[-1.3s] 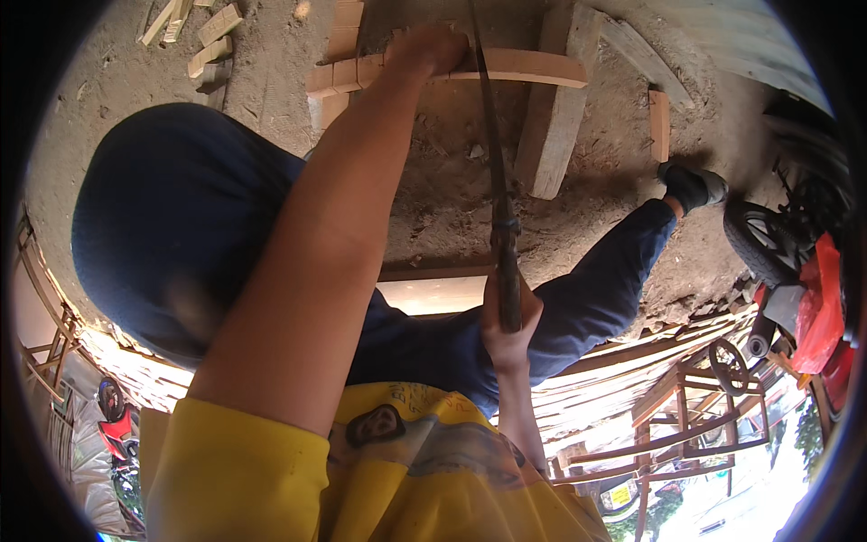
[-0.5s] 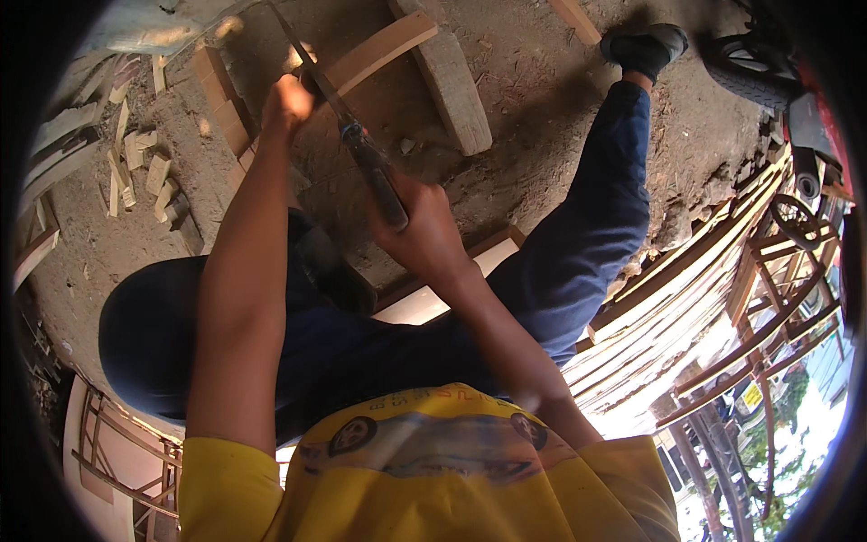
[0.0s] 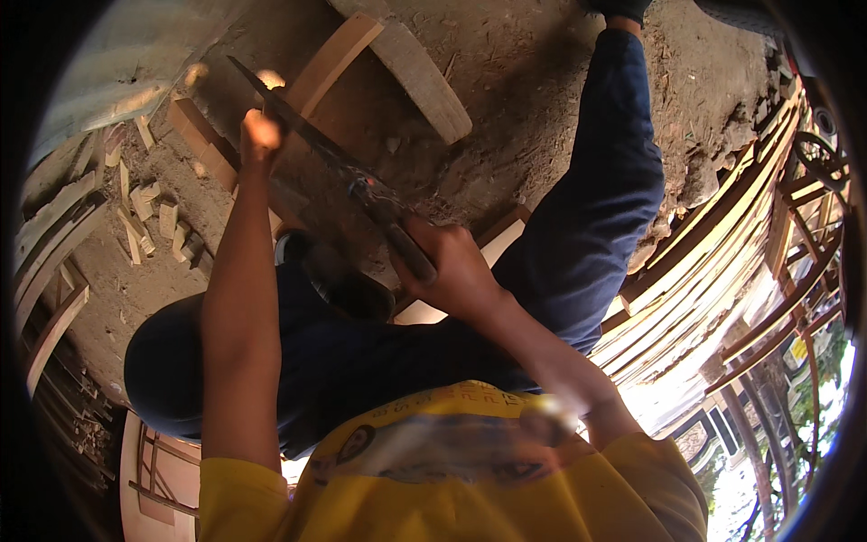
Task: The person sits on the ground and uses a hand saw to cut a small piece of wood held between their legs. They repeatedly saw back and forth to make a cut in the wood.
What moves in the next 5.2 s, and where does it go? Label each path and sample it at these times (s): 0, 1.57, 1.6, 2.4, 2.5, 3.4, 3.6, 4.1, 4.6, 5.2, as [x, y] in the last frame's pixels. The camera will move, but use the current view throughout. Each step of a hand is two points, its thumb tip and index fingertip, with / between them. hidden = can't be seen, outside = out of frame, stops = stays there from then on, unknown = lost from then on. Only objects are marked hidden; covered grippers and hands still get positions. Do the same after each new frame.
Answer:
hand saw with dark handle: [349, 173] [290, 140] [288, 138] [318, 146] [292, 137] [304, 136] [409, 221] [390, 214] [356, 178] [310, 150]
left hand: [278, 110]/[270, 121] [279, 125]/[270, 123] [279, 124]/[270, 123] [274, 110]/[267, 113] [277, 109]/[268, 113] [276, 117]/[269, 117] [271, 102]/[270, 114] [282, 91]/[274, 111] [281, 92]/[272, 113] [267, 118]/[260, 122]
right hand: [400, 253]/[408, 245] [383, 250]/[388, 241] [376, 244]/[382, 236] [364, 221]/[372, 208] [348, 215]/[356, 203] [350, 205]/[355, 198] [447, 293]/[446, 279] [436, 286]/[433, 265] [407, 252]/[405, 236] [375, 222]/[381, 215]

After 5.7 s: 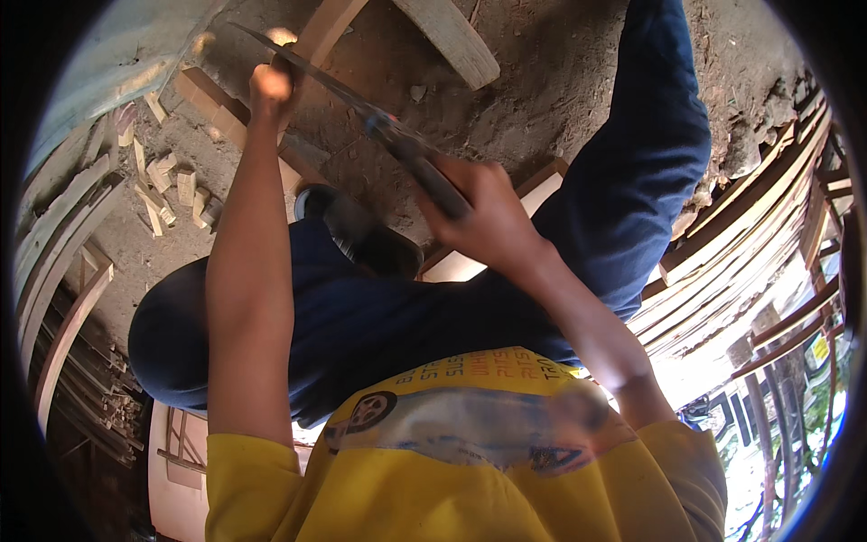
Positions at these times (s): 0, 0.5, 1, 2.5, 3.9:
hand saw with dark handle: [368, 115] [424, 146] [454, 178] [359, 111] [367, 96]
left hand: [289, 59]/[279, 75] [281, 59]/[278, 74] [290, 54]/[279, 71] [298, 48]/[290, 62] [306, 60]/[292, 64]
right hand: [427, 192]/[429, 186] [482, 233]/[484, 227] [496, 264]/[502, 258] [410, 189]/[416, 183] [422, 174]/[426, 166]

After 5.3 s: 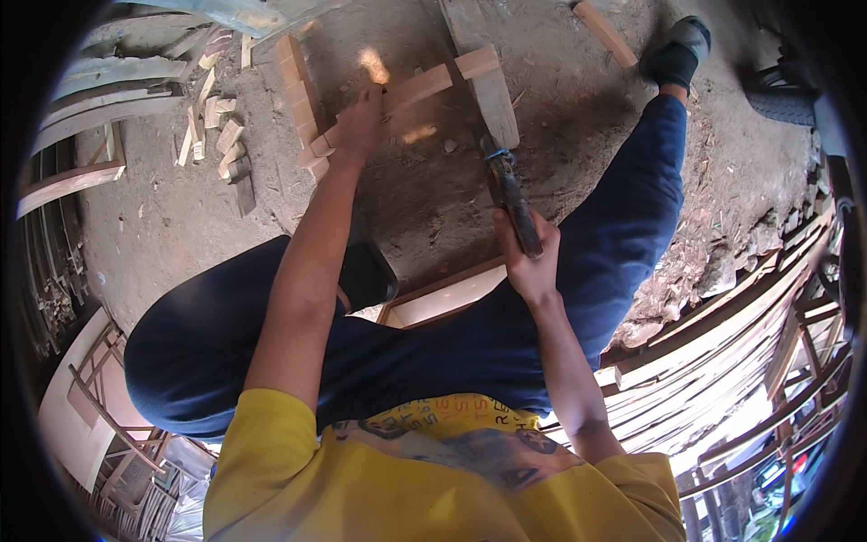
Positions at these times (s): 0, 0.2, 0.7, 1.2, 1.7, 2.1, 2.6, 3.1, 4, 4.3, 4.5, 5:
hand saw with dark handle: [488, 141] [478, 135] [426, 143] [433, 159] [449, 207] [448, 218] [448, 189] [453, 205] [449, 201] [460, 204] [462, 214] [456, 198]
left hand: [392, 116]/[379, 96] [399, 111]/[380, 94] [400, 106]/[390, 92] [404, 102]/[397, 93] [404, 105]/[396, 96] [403, 106]/[394, 97] [403, 105]/[395, 97] [403, 108]/[395, 96] [400, 102]/[394, 89] [404, 99]/[395, 88] [402, 89]/[397, 81] [405, 89]/[402, 86]
right hand: [498, 216]/[501, 226] [486, 209]/[492, 220] [441, 213]/[451, 226] [446, 236]/[453, 245] [454, 277]/[459, 282] [453, 287]/[459, 300] [458, 262]/[462, 269] [458, 271]/[464, 278] [460, 275]/[464, 278] [471, 276]/[476, 286] [472, 281]/[478, 293] [470, 268]/[477, 281]

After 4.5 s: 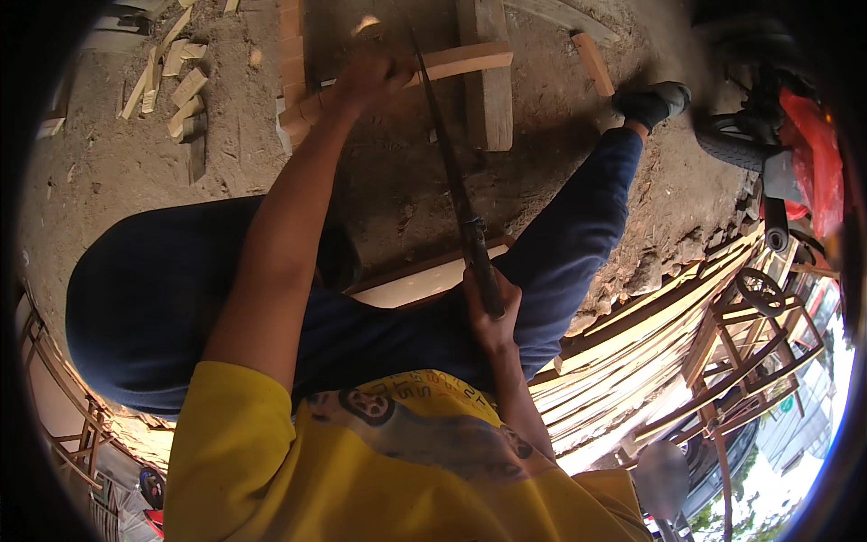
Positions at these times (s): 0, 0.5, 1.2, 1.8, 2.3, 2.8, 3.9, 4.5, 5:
hand saw with dark handle: [463, 206] [460, 190] [440, 127] [449, 168] [448, 161] [444, 134] [445, 135] [448, 150] [446, 143]
left hand: [408, 71]/[400, 61] [412, 72]/[402, 68] [410, 80]/[400, 72] [422, 74]/[400, 72] [411, 80]/[385, 81] [410, 78]/[387, 82] [410, 77]/[385, 80] [406, 73]/[389, 72] [410, 77]/[394, 74]
right hand: [468, 271]/[471, 282] [469, 258]/[473, 271] [441, 196]/[449, 206] [449, 227]/[453, 236] [444, 217]/[449, 228] [446, 199]/[451, 213] stops

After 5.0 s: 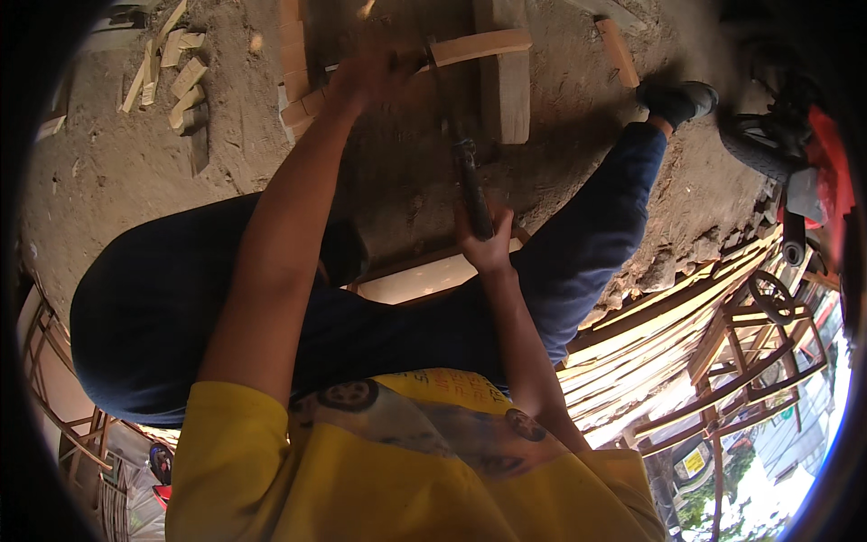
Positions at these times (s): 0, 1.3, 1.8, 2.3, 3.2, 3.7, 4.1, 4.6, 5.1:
hand saw with dark handle: [458, 135] [454, 97] [438, 90] [451, 101] [465, 100] [444, 105] [439, 103] [440, 115] [445, 122]
left hand: [421, 63]/[404, 58] [411, 90]/[387, 53] [397, 109]/[379, 55] [377, 107]/[371, 59] [374, 69]/[382, 51] [411, 50]/[384, 53] [417, 52]/[387, 51] [414, 55]/[386, 55] [413, 54]/[388, 48]
right hand: [455, 199]/[461, 211] [452, 172]/[458, 168] [436, 175]/[443, 169] [452, 171]/[461, 180] [468, 172]/[471, 185] [451, 170]/[460, 185] [440, 169]/[447, 183] [439, 192]/[443, 196] [443, 191]/[447, 205]

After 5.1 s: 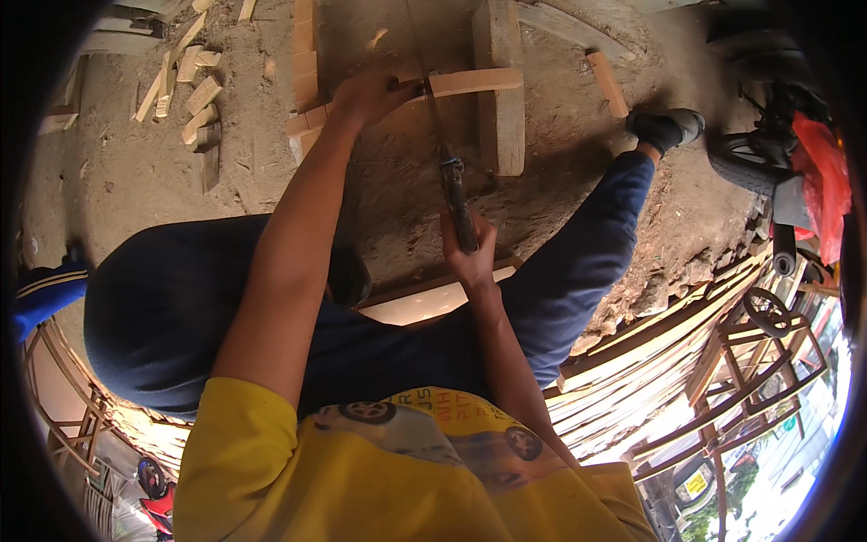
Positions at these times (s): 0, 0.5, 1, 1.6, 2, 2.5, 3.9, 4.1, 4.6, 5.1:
hand saw with dark handle: [446, 154] [451, 175] [450, 171] [446, 145] [447, 152] [453, 184] [440, 133] [448, 150] [458, 176] [444, 132]
left hand: [417, 89]/[394, 82] [419, 88]/[392, 87] [419, 85]/[391, 86] [419, 85]/[391, 85] [414, 80]/[388, 89] [405, 72]/[389, 87] [396, 73]/[382, 90] [413, 79]/[387, 91] stops
right hand: [443, 219]/[447, 233] [449, 231]/[454, 249] [449, 229]/[454, 242] [447, 212]/[450, 226] [450, 216]/[452, 225] [452, 232]/[457, 248] [447, 203]/[451, 213] [450, 206]/[456, 222] [456, 225]/[459, 239] [450, 203]/[453, 212]

